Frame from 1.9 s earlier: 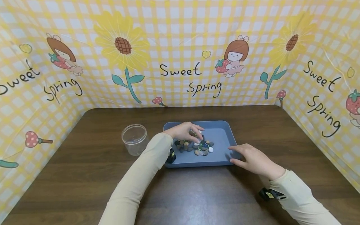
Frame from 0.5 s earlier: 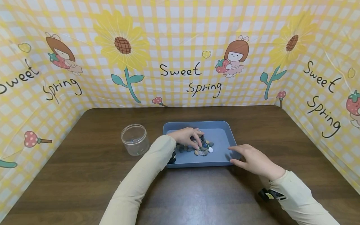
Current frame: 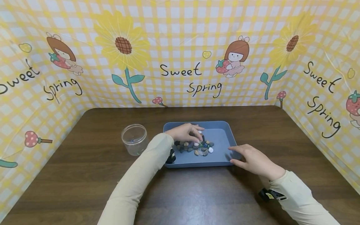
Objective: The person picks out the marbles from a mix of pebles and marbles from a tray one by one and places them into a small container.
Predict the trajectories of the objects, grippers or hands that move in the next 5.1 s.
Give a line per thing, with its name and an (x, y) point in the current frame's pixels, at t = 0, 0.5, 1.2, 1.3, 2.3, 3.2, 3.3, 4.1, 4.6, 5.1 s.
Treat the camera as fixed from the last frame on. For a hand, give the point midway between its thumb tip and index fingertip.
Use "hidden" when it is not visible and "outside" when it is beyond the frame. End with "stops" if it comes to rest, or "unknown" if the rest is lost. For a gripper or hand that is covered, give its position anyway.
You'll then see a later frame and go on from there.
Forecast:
green glass marble: (201, 142) (200, 137) (198, 134) (198, 134) (189, 130) (180, 127) (180, 127) (172, 125) (166, 125) (160, 126)
left hand: (194, 141) (194, 136) (192, 134) (191, 133) (182, 130) (174, 127) (173, 127) (166, 125) (161, 125) (154, 125)

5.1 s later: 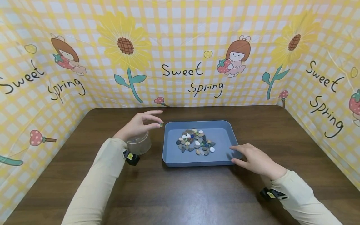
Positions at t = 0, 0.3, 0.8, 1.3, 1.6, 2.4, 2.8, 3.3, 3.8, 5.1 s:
green glass marble: (161, 125) (158, 124) (152, 124) (145, 126) (143, 128) hidden hidden hidden hidden hidden
left hand: (156, 124) (152, 124) (146, 124) (140, 126) (138, 128) (136, 135) (135, 136) (140, 126) (151, 122) (186, 123)

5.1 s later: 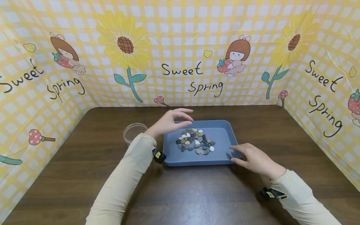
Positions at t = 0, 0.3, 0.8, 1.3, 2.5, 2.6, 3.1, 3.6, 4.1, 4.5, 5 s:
green glass marble: (205, 144) (205, 144) (205, 144) (205, 144) (205, 144) (205, 144) (204, 144) (204, 143) (204, 139) (203, 135) (202, 133)
left hand: (186, 122) (191, 125) (196, 127) (197, 131) (198, 142) (197, 142) (197, 143) (197, 142) (197, 139) (196, 135) (195, 133)

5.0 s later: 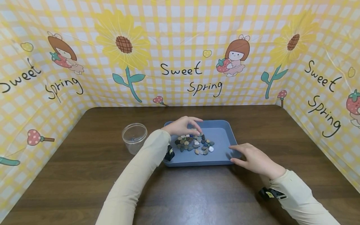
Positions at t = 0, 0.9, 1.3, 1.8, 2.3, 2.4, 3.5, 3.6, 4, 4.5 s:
green glass marble: (201, 134) (196, 131) (192, 130) (187, 129) (183, 129) (181, 128) (171, 125) (169, 124) (163, 124) (153, 122)
left hand: (194, 133) (189, 131) (185, 130) (181, 129) (176, 129) (174, 128) (165, 125) (163, 125) (157, 125) (147, 123)

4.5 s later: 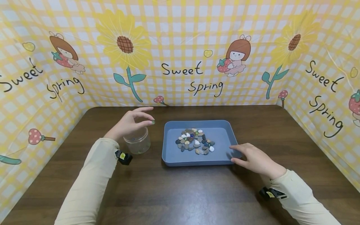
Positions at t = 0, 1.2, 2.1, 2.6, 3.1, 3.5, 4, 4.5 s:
green glass marble: (154, 122) (140, 128) hidden hidden hidden hidden hidden hidden
left hand: (148, 122) (135, 128) (139, 133) (144, 124) (161, 123) (173, 120) (184, 122) (188, 128)

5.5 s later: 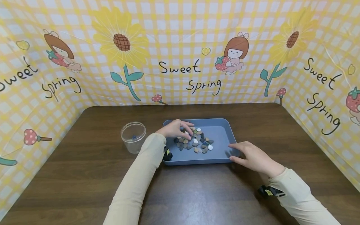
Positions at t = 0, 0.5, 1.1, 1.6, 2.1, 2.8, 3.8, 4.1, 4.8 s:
dark glass marble: (190, 139) (190, 139) (191, 139) (192, 135) (192, 131) (192, 128) (187, 125) (185, 125) (178, 124)
left hand: (186, 136) (184, 139) (185, 139) (186, 135) (186, 131) (185, 128) (180, 126) (178, 125) (172, 124)

